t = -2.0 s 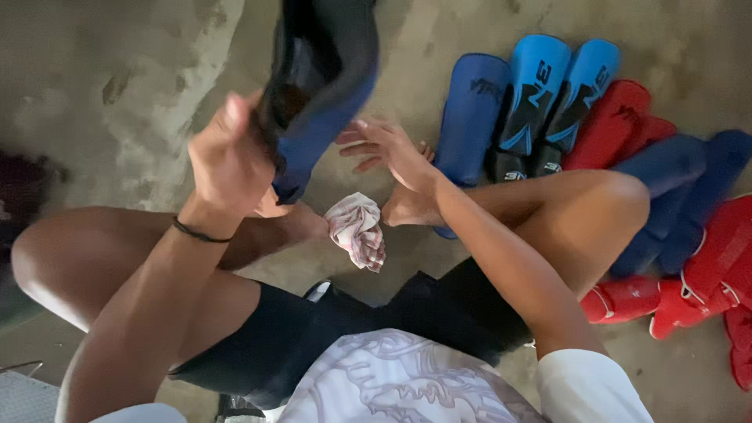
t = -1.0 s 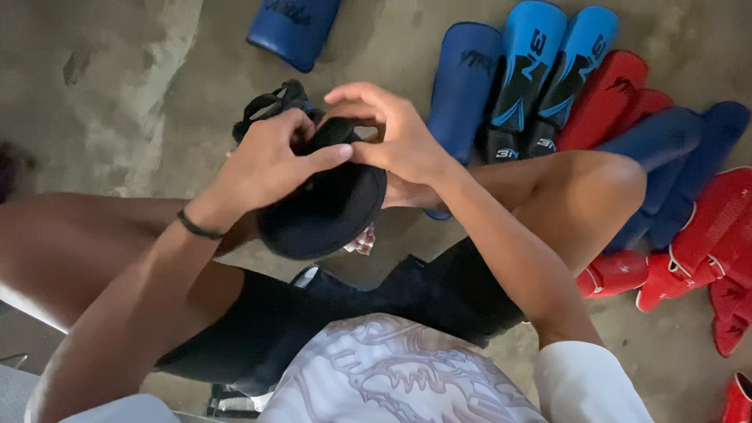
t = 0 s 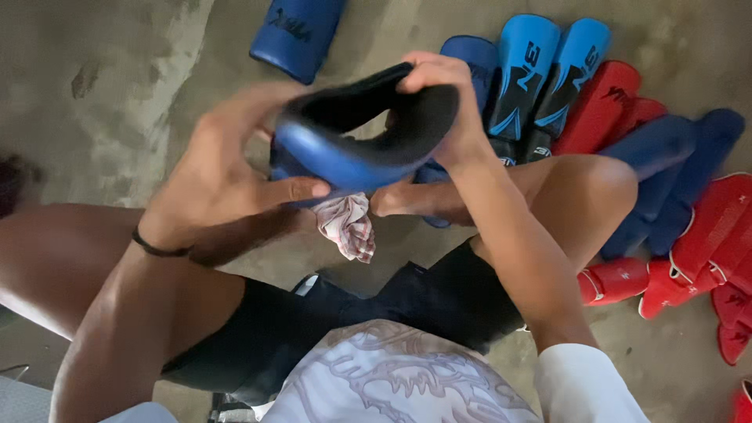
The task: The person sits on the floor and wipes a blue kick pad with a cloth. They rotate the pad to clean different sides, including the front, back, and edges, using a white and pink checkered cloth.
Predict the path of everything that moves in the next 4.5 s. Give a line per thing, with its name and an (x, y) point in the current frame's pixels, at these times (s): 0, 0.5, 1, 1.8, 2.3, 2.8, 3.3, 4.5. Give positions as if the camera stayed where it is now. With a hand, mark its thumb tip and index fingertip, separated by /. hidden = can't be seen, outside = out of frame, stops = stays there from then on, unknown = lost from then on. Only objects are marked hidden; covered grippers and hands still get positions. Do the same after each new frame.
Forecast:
blue kick pad with black lining and straps: (358, 135) (326, 173) (340, 193) (390, 191) (344, 144) (316, 88) (328, 95) (371, 154)
left hand: (328, 192)/(297, 144) (324, 162)/(320, 114) (278, 126)/(257, 161) (352, 150)/(331, 86) (360, 171)/(338, 149) (382, 171)/(355, 142) (327, 118)/(321, 142) (393, 235)/(384, 165)
right hand: (412, 86)/(414, 86) (330, 119)/(334, 113) (362, 157)/(358, 103) (465, 110)/(444, 120) (348, 132)/(342, 108) (343, 117)/(324, 82) (361, 89)/(358, 70) (370, 55)/(376, 60)

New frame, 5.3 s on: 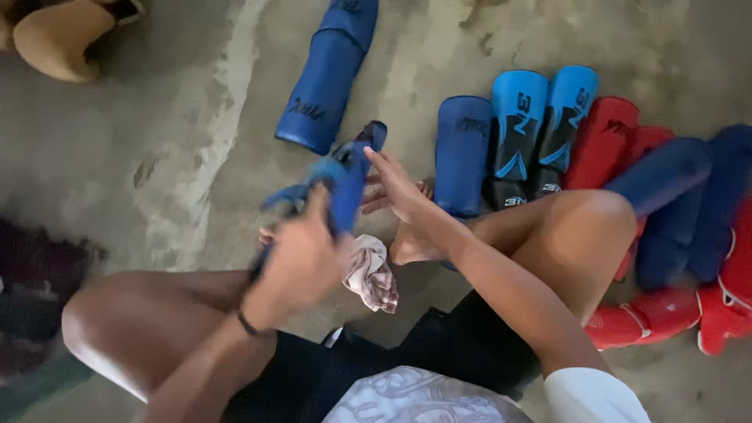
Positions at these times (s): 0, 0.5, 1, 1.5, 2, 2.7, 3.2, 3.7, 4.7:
blue kick pad with black lining and straps: (333, 194) (282, 184) (285, 165) (302, 151) outside outside (210, 3) (231, 41) (311, 88)
white and pink checkered cloth: (370, 273) (361, 274) (323, 235) (327, 215) (254, 112) (263, 54) (216, 96) (229, 63) (416, 86)
left hand: (360, 254)/(327, 197) (236, 158)/(235, 137) (282, 180)/(237, 134) (295, 206)/(283, 159) (305, 103)/(292, 77) (125, 59)/outside (265, 110)/(249, 68) (272, 131)/(245, 144) (226, 94)/(177, 86)
right hand: (361, 146)/(377, 156) (343, 286)/(354, 245) (345, 218)/(338, 212) (367, 171)/(366, 158) (305, 100)/(285, 50) (320, 41)/outside (274, 100)/(245, 57) (284, 81)/(264, 59) (400, 94)/(412, 8)

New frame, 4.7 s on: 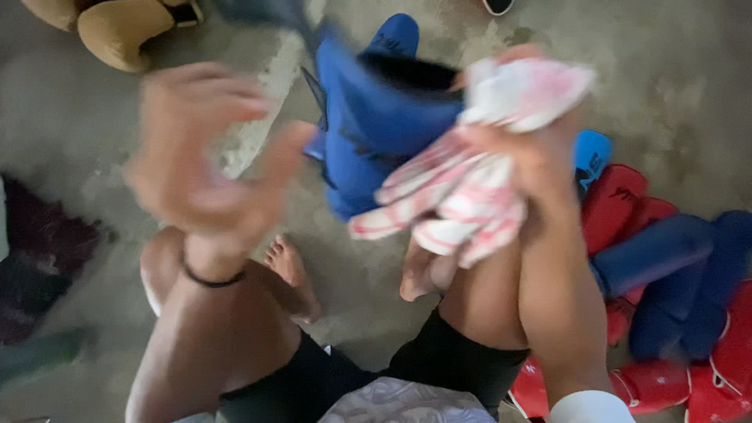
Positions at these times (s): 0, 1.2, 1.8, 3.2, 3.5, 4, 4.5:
blue kick pad with black lining and straps: (376, 129) (352, 176) (342, 191) (334, 172) (341, 198) (341, 162) (332, 179)
white and pink checkered cloth: (488, 153) (381, 134) (342, 120) (369, 115) (354, 132) (416, 83) (376, 133)
left hand: (327, 133)/(290, 122) (366, 157)/(369, 123) (357, 146)/(354, 101) (347, 156)/(306, 84) (347, 172)/(348, 123) (365, 159)/(297, 69) (344, 162)/(337, 128)
right hand: (453, 147)/(480, 80) (390, 180)/(384, 113) (354, 115)/(346, 102) (349, 135)/(361, 105) (343, 146)/(352, 110) (411, 80)/(431, 29) (373, 146)/(379, 108)

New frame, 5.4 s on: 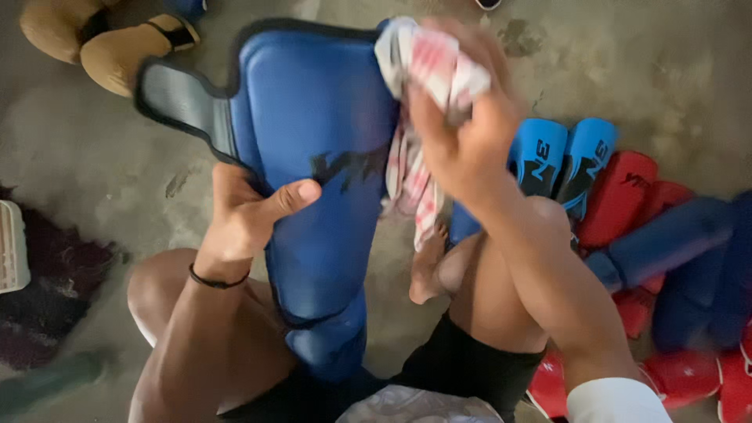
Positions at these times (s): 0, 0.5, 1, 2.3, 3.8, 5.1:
blue kick pad with black lining and straps: (323, 194) (322, 166) (337, 149) (308, 193) (311, 206) (321, 197)
white and pink checkered cloth: (423, 103) (403, 134) (411, 116) (422, 141) (451, 152) (418, 137)
left hand: (316, 180)/(307, 134) (341, 187)/(324, 143) (345, 170)/(327, 109) (256, 187)/(249, 113) (215, 166)/(250, 140) (281, 172)/(272, 113)
right hand: (415, 83)/(417, 54) (406, 123)/(431, 84) (409, 124)/(412, 78) (412, 115)/(419, 66) (407, 149)/(415, 86) (401, 145)/(401, 109)

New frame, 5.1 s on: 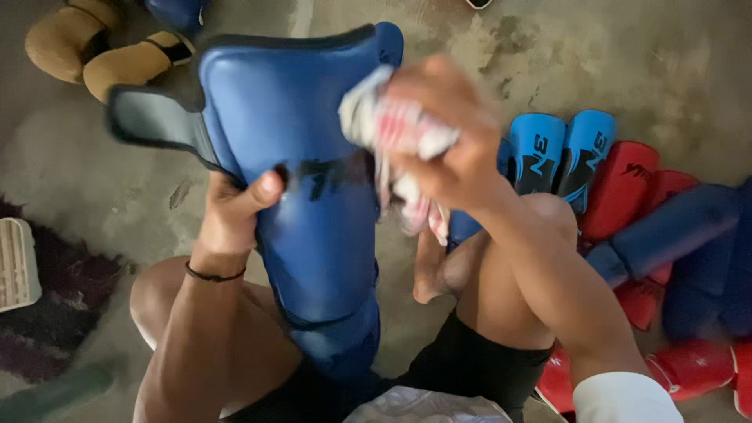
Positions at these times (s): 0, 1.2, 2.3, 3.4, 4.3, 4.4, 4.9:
blue kick pad with black lining and straps: (311, 200) (319, 185) (334, 202) (336, 165) (318, 145) (320, 147) (321, 139)
white and pink checkered cloth: (397, 135) (388, 116) (465, 159) (365, 104) (335, 148) (360, 106) (327, 154)
left hand: (269, 176)/(261, 119) (334, 184)/(316, 136) (284, 181)/(294, 122) (358, 183)/(314, 139) (342, 188)/(299, 172) (346, 184)/(302, 156) (340, 194)/(308, 156)
right hand: (381, 144)/(378, 108) (406, 110)/(403, 61) (431, 110)/(436, 73) (370, 135)/(363, 102) (326, 161)/(324, 142) (358, 150)/(346, 100) (322, 186)/(323, 144)

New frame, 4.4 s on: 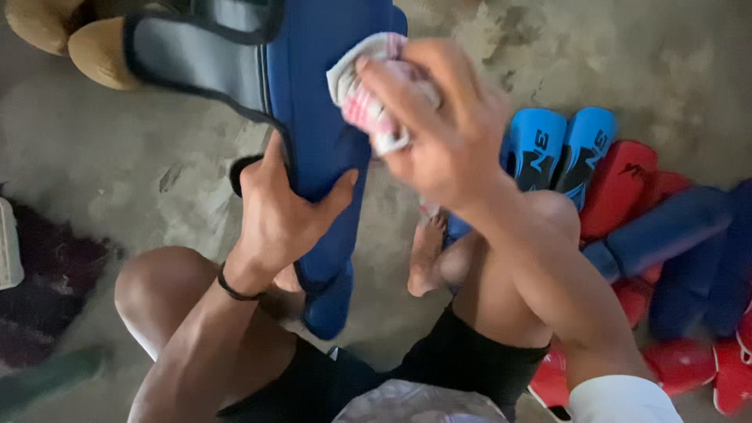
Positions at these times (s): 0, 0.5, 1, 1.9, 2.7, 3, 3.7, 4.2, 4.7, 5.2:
blue kick pad with black lining and straps: (327, 135) (328, 127) (313, 154) (307, 149) (302, 162) (302, 167) (293, 180) (299, 172) (306, 166) (311, 160)
white and pink checkered cloth: (376, 94) (338, 144) (374, 122) (384, 96) (382, 146) (419, 136) (439, 152) (429, 157) (414, 175) (437, 132)
left hand: (353, 175)/(308, 144) (346, 186)/(314, 145) (347, 194)/(297, 127) (345, 193)/(276, 176) (316, 205)/(295, 135) (295, 211)/(275, 127) (238, 226)/(254, 145) (257, 207)/(264, 141) (282, 205)/(282, 148) (311, 204)/(298, 150)
right hand: (371, 141)/(360, 87) (332, 177)/(334, 132) (383, 170)/(371, 95) (387, 175)/(364, 100) (391, 145)/(384, 99) (403, 115)/(404, 73) (422, 134)/(415, 89) (403, 163)/(396, 131) (423, 196)/(410, 124) (413, 147)/(418, 96)

